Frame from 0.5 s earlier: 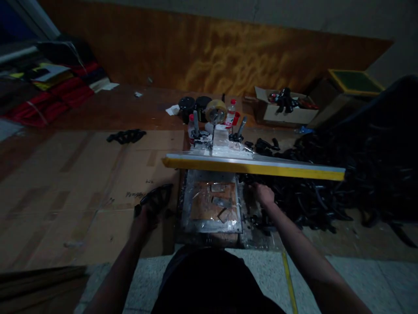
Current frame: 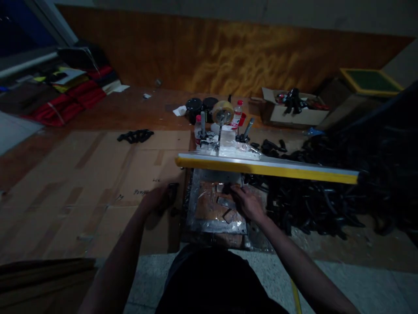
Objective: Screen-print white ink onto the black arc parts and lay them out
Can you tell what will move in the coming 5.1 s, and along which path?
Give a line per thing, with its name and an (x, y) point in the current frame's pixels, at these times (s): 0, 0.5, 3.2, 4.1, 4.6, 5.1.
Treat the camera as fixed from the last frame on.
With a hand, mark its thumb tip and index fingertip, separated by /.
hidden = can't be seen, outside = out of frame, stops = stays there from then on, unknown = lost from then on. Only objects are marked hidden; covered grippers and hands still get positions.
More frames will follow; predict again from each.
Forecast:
aluminium screen-printing frame with green mesh: (248, 163) (234, 198) (245, 155) stops
bunch of black arc parts: (166, 197) (166, 197) (157, 200) (156, 199) (86, 189) (83, 158)
left hand: (169, 188)/(169, 193) (193, 184)/(199, 184) (151, 207)/(149, 209) (173, 201)/(164, 196) (64, 207)/(101, 182) (86, 164)/(104, 161)
right hand: (240, 197)/(232, 187) (252, 182)/(249, 178) (254, 190)/(255, 186) (223, 197)/(219, 189) (187, 203)/(181, 202) (174, 201)/(166, 195)

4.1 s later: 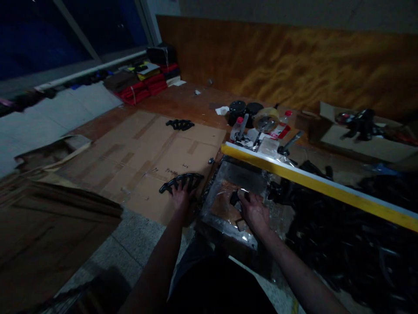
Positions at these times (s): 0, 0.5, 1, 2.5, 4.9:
aluminium screen-printing frame with green mesh: (278, 169) (278, 169) (278, 169) (251, 200) (258, 173)
bunch of black arc parts: (182, 182) (142, 155) (144, 133) (177, 137) (177, 137)
left hand: (194, 189)/(188, 182) (125, 163)/(149, 154) (143, 137)/(154, 139) (217, 171)/(224, 177) unknown
right hand: (242, 203)/(239, 195) (207, 195)/(202, 193) (194, 190)/(189, 182) (289, 198)/(282, 198) (292, 229)/(292, 223)

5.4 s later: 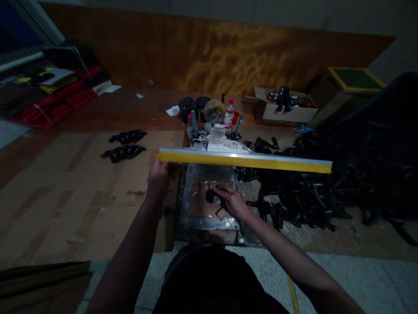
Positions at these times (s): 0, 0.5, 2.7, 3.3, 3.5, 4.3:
aluminium screen-printing frame with green mesh: (232, 158) (224, 195) (231, 160) (236, 159) (229, 189) (221, 194)
small ink squeegee: (217, 137) (217, 137) (217, 137) (217, 137) (217, 137) (213, 191)
left hand: (170, 157)/(176, 161) (186, 195)/(189, 189) (155, 213)/(155, 210) (175, 151)/(187, 153) (180, 180)/(189, 179) (192, 199)/(190, 191)
right hand: (225, 196)/(215, 190) (249, 173)/(249, 167) unknown

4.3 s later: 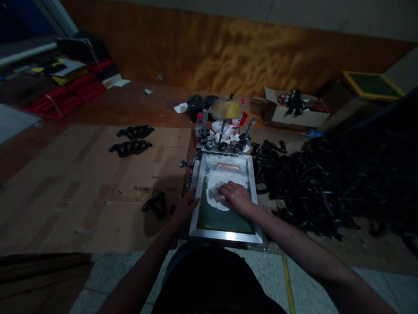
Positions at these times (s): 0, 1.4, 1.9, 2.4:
aluminium screen-printing frame with green mesh: (226, 195) (247, 164) (247, 164) (232, 196)
small ink squeegee: (220, 192) (229, 139) stops
right hand: (225, 199)/(222, 198) (254, 196)/(251, 197) (227, 194)/(220, 192) (261, 173)/(256, 171)

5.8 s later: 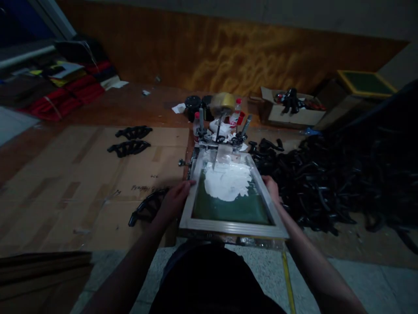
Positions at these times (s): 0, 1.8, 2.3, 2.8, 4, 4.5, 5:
aluminium screen-printing frame with green mesh: (230, 192) (238, 148) stops
bunch of black arc parts: (149, 207) (149, 207) (135, 212) (137, 200) (117, 164) stops
left hand: (190, 184)/(195, 182) (192, 167)/(199, 166) (148, 219)/(149, 218) (137, 206)/(139, 210) (129, 173)/(126, 166) unknown
right hand: (255, 176)/(250, 179) (226, 192)/(225, 189) (166, 212)/(165, 207) (158, 207)/(160, 202) (160, 220)/(159, 207) unknown

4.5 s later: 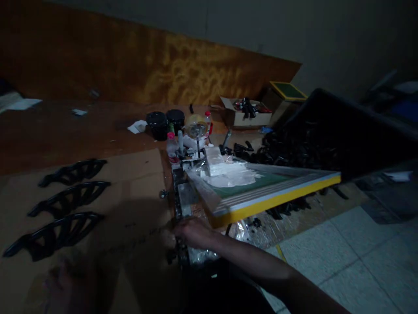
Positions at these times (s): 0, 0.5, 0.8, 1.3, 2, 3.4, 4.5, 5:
aluminium screen-printing frame with green mesh: (251, 183) (251, 183) (252, 182) (234, 214) (224, 213) (242, 180) (242, 180) (243, 217)
small ink squeegee: (213, 159) (213, 159) (213, 159) (213, 159) (224, 217) (214, 155) stops
black arc part: hidden (259, 199) (226, 216) hidden hidden (157, 238) (164, 248) (171, 256)

